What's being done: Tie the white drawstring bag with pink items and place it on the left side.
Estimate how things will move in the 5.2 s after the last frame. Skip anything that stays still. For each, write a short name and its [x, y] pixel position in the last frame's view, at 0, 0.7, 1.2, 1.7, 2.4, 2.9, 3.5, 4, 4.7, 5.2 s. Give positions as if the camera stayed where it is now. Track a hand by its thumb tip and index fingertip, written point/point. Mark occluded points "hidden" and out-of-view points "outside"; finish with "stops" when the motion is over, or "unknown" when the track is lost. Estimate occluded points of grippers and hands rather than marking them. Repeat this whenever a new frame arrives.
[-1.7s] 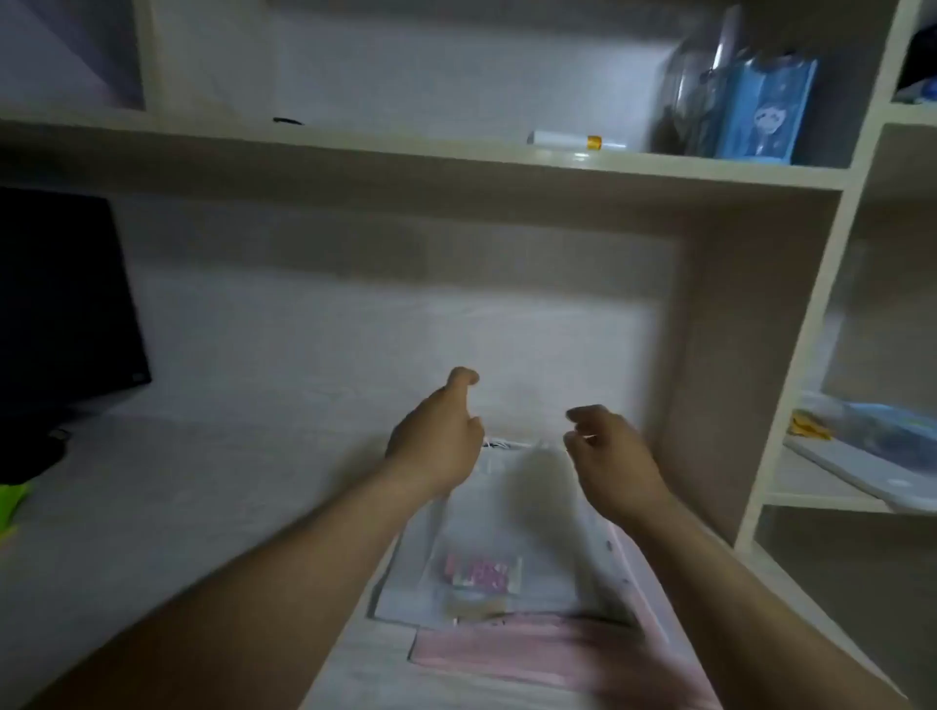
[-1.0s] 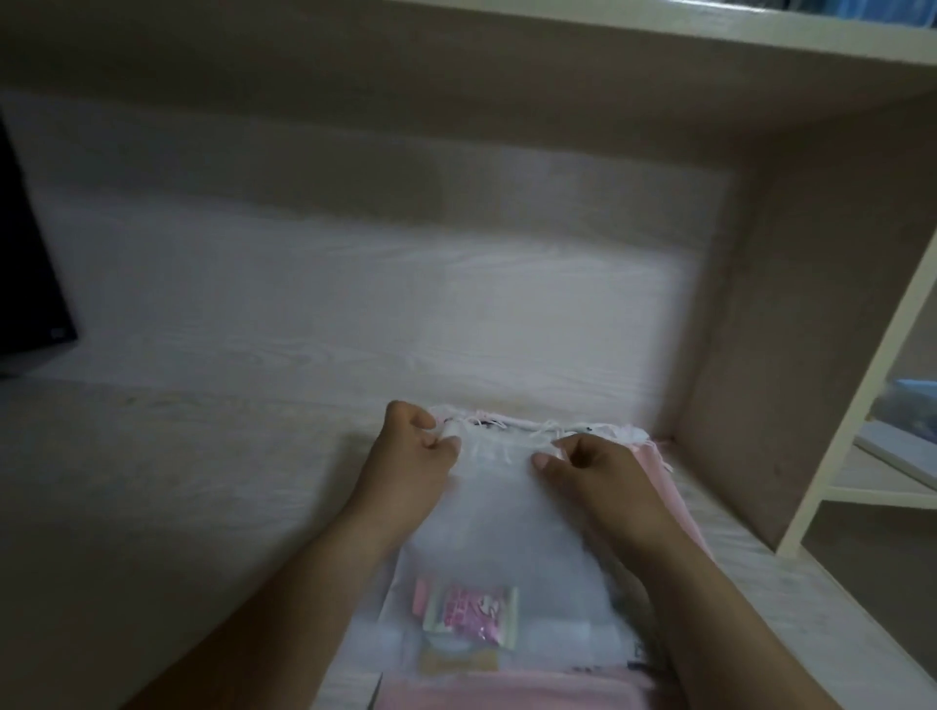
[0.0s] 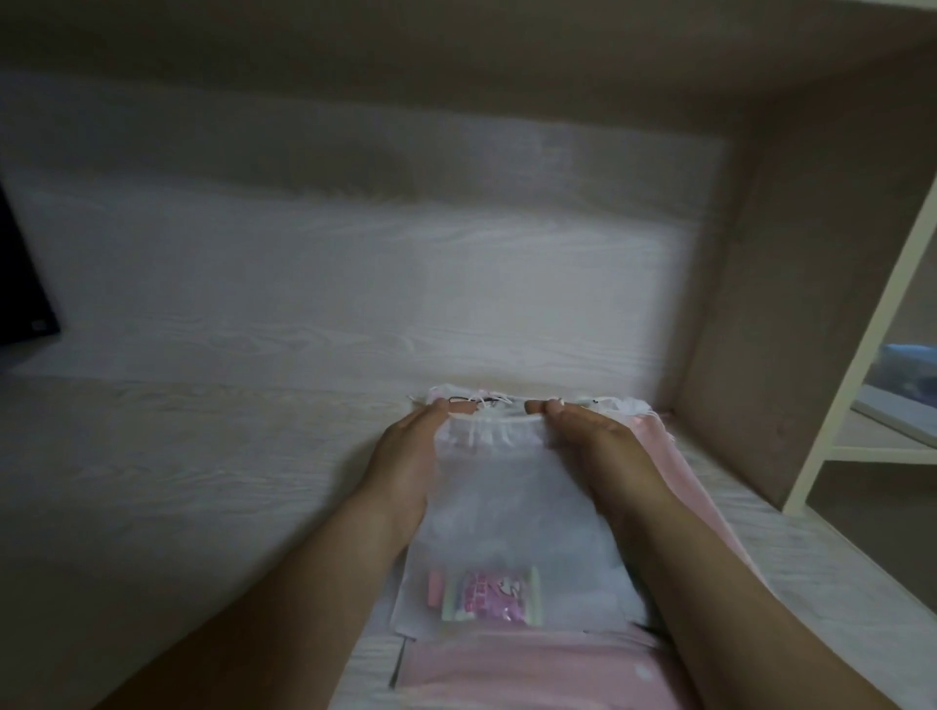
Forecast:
white drawstring bag with pink packets: [505, 530] [513, 552] [519, 583] [517, 587] [519, 606] [517, 593] [520, 573] stops
left hand: [447, 402]/[478, 409] [453, 388]/[471, 416] [531, 447]/[515, 475] [506, 428]/[517, 436] [491, 378]/[517, 385] [520, 417]/[523, 419] [509, 456]/[496, 476] [519, 464]/[502, 466] [503, 463]/[504, 480] [515, 457]/[500, 470]
right hand: [548, 406]/[526, 407] [576, 384]/[565, 413] [521, 399]/[494, 402] [501, 434]/[500, 457] [489, 469]/[498, 501] [512, 428]/[512, 461] [509, 442]/[514, 449] stops

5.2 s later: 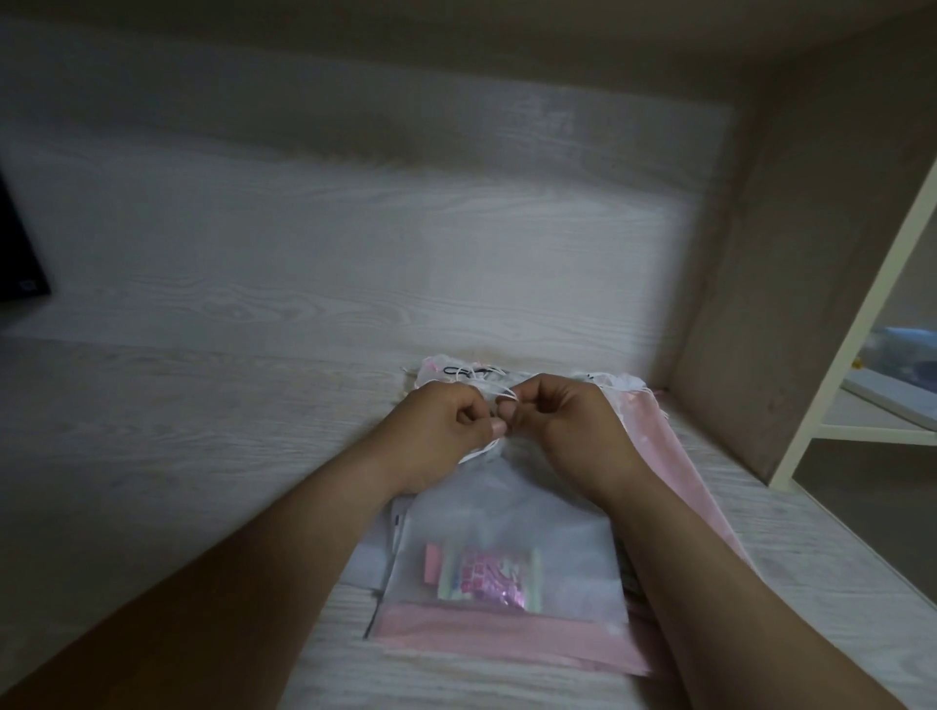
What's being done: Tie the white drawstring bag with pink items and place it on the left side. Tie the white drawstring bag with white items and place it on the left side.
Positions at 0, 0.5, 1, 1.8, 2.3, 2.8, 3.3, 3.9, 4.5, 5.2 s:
white drawstring bag with pink packets: [505, 534] [506, 536] [526, 538] [523, 530] [513, 506] [502, 503] [455, 440] [287, 494] [253, 454] [253, 454]
white drawstring bag with white sachet: hidden hidden [404, 545] [404, 545] [404, 545] [404, 545] [404, 545] [404, 545] [404, 545] [494, 494]
left hand: [503, 424]/[488, 436] [491, 432]/[471, 440] [497, 424]/[478, 434] [485, 411]/[466, 432] [465, 385]/[472, 407] [479, 398]/[490, 411] [435, 373]/[449, 374] [337, 437]/[320, 394] [479, 399]/[472, 377] [459, 424]/[420, 374]
right hand: [502, 412]/[503, 414] [493, 415]/[493, 418] [504, 406]/[503, 410] [527, 391]/[525, 426] [515, 379]/[518, 411] [513, 383]/[532, 414] [529, 355]/[497, 393] [495, 380]/[474, 424] [497, 385]/[480, 427] [522, 404]/[526, 419]

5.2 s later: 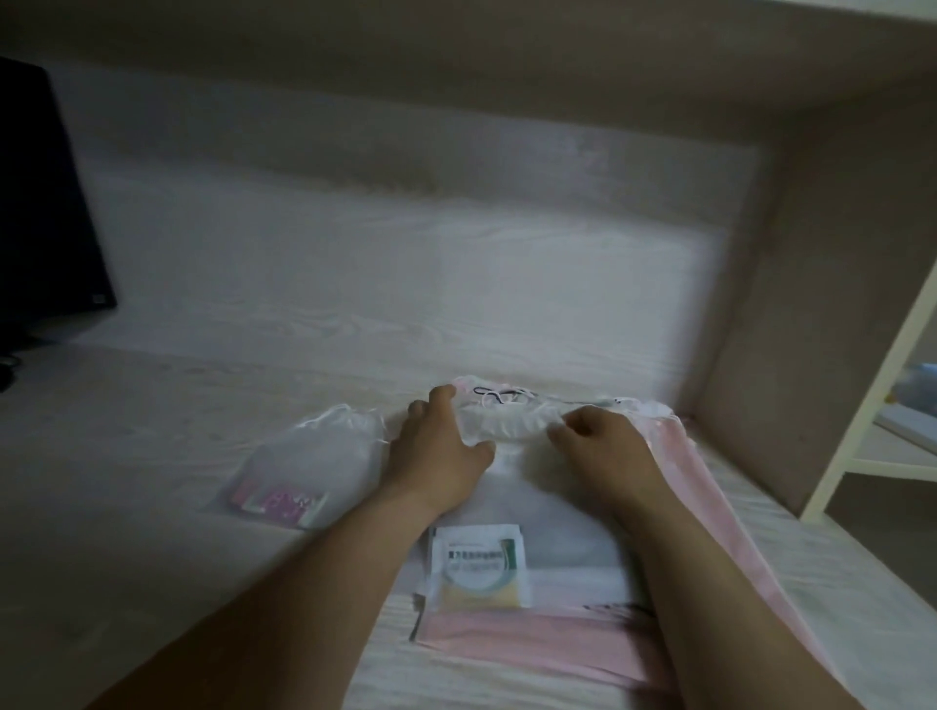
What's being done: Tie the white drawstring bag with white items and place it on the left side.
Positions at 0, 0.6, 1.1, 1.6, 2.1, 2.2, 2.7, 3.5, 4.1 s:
white drawstring bag with white sachet: [527, 512] [535, 517] [556, 520] [557, 542] [540, 513] [541, 523] [536, 525] [524, 597] [513, 590]
left hand: [493, 443]/[456, 393] [507, 422]/[499, 425] [495, 390]/[502, 412] [504, 406]/[476, 431] [479, 384]/[460, 412] [488, 390]/[464, 414] [492, 385]/[510, 411] [524, 404]/[521, 434] [515, 416]/[511, 440]
right hand: [555, 426]/[557, 441] [539, 439]/[544, 435] [572, 390]/[570, 441] [574, 386]/[554, 403] [580, 376]/[591, 452] [555, 394]/[570, 450] [557, 401]/[548, 432] [549, 386]/[513, 399] [512, 459]/[503, 458]

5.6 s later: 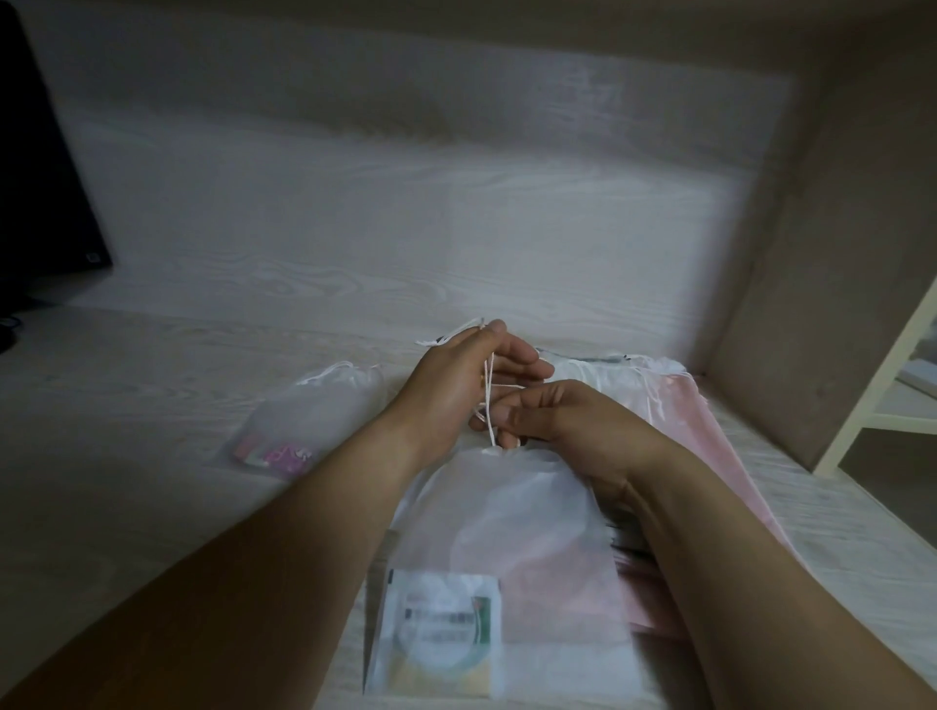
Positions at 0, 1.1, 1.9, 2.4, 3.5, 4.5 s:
white drawstring bag with white sachet: [502, 574] [499, 529] [510, 530] [520, 526] [526, 493] [468, 425]
left hand: [500, 326]/[530, 362] [506, 388]/[507, 407] [522, 400]/[508, 407] [509, 403]/[505, 418] [495, 396]/[492, 406] [461, 340]/[441, 362]
right hand: [497, 418]/[502, 443] [516, 397]/[521, 408] [521, 378]/[517, 384] [512, 388]/[513, 391] [560, 346]/[560, 378] [514, 356]/[504, 385]

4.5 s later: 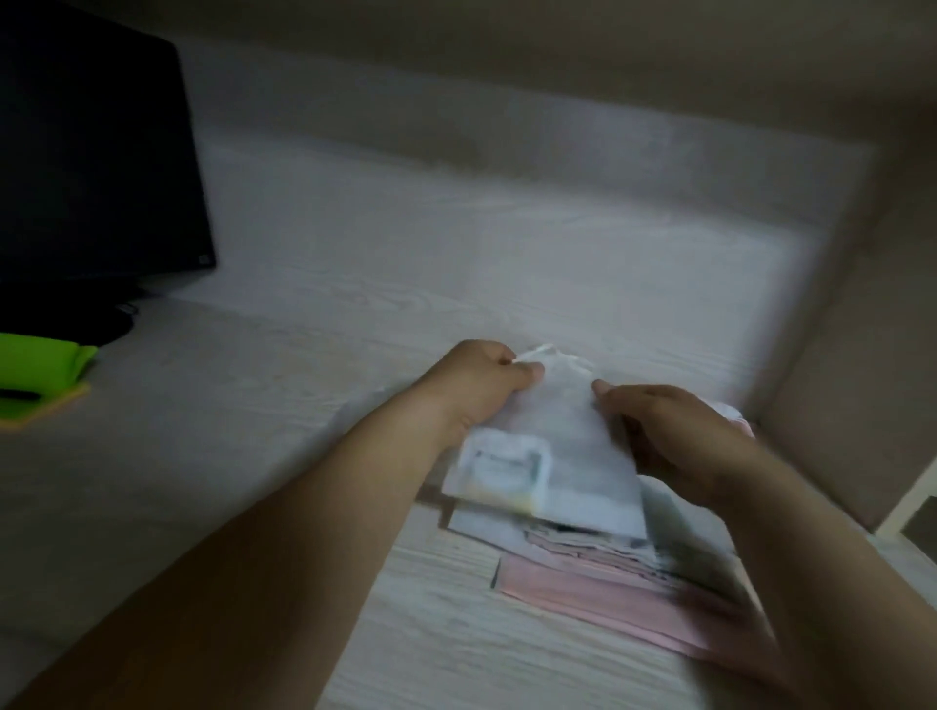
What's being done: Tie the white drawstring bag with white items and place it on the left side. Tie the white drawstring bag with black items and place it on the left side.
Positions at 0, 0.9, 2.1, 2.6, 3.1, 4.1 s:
white drawstring bag with white sachet: [545, 447] [403, 416] [398, 421] stops
white drawstring bag with black cable: hidden [598, 437] [576, 470] [581, 482] [583, 498] [579, 500]
left hand: [542, 368]/[524, 386] [380, 360]/[359, 380] [521, 398]/[510, 393] [543, 412]/[564, 404] [561, 386]/[566, 400] [535, 371]/[576, 397]
right hand: [590, 388]/[575, 414] [460, 403]/[457, 390] [601, 435]/[605, 424] [618, 414]/[638, 449] [624, 401]/[603, 411] [656, 395]/[661, 416]

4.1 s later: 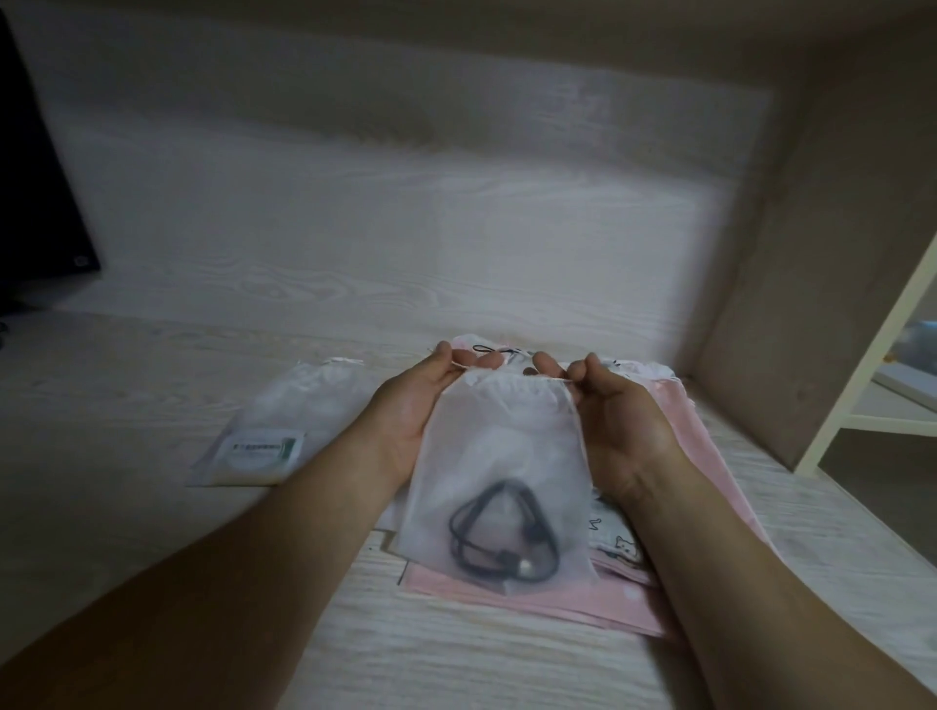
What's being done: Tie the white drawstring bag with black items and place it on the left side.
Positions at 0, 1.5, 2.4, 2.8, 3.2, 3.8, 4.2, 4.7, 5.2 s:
white drawstring bag with black cable: [498, 480] [504, 529] [517, 584] [494, 538] [493, 535] [488, 525] [493, 529] [494, 522] [496, 530]
left hand: [451, 349]/[489, 372] [497, 344]/[487, 383] [510, 361]/[510, 385] [505, 389]/[482, 412] [507, 405]/[510, 415] [510, 394]/[521, 391] [527, 399]/[514, 404] [523, 393]/[533, 394] [518, 386]/[522, 397]
right hand: [577, 361]/[579, 382] [513, 404]/[515, 406] [484, 416]/[502, 449] [513, 401]/[521, 414] [513, 398]/[516, 401] [514, 380]/[519, 390] [516, 381]/[522, 392] [521, 369]/[519, 372] [515, 380]/[504, 384]

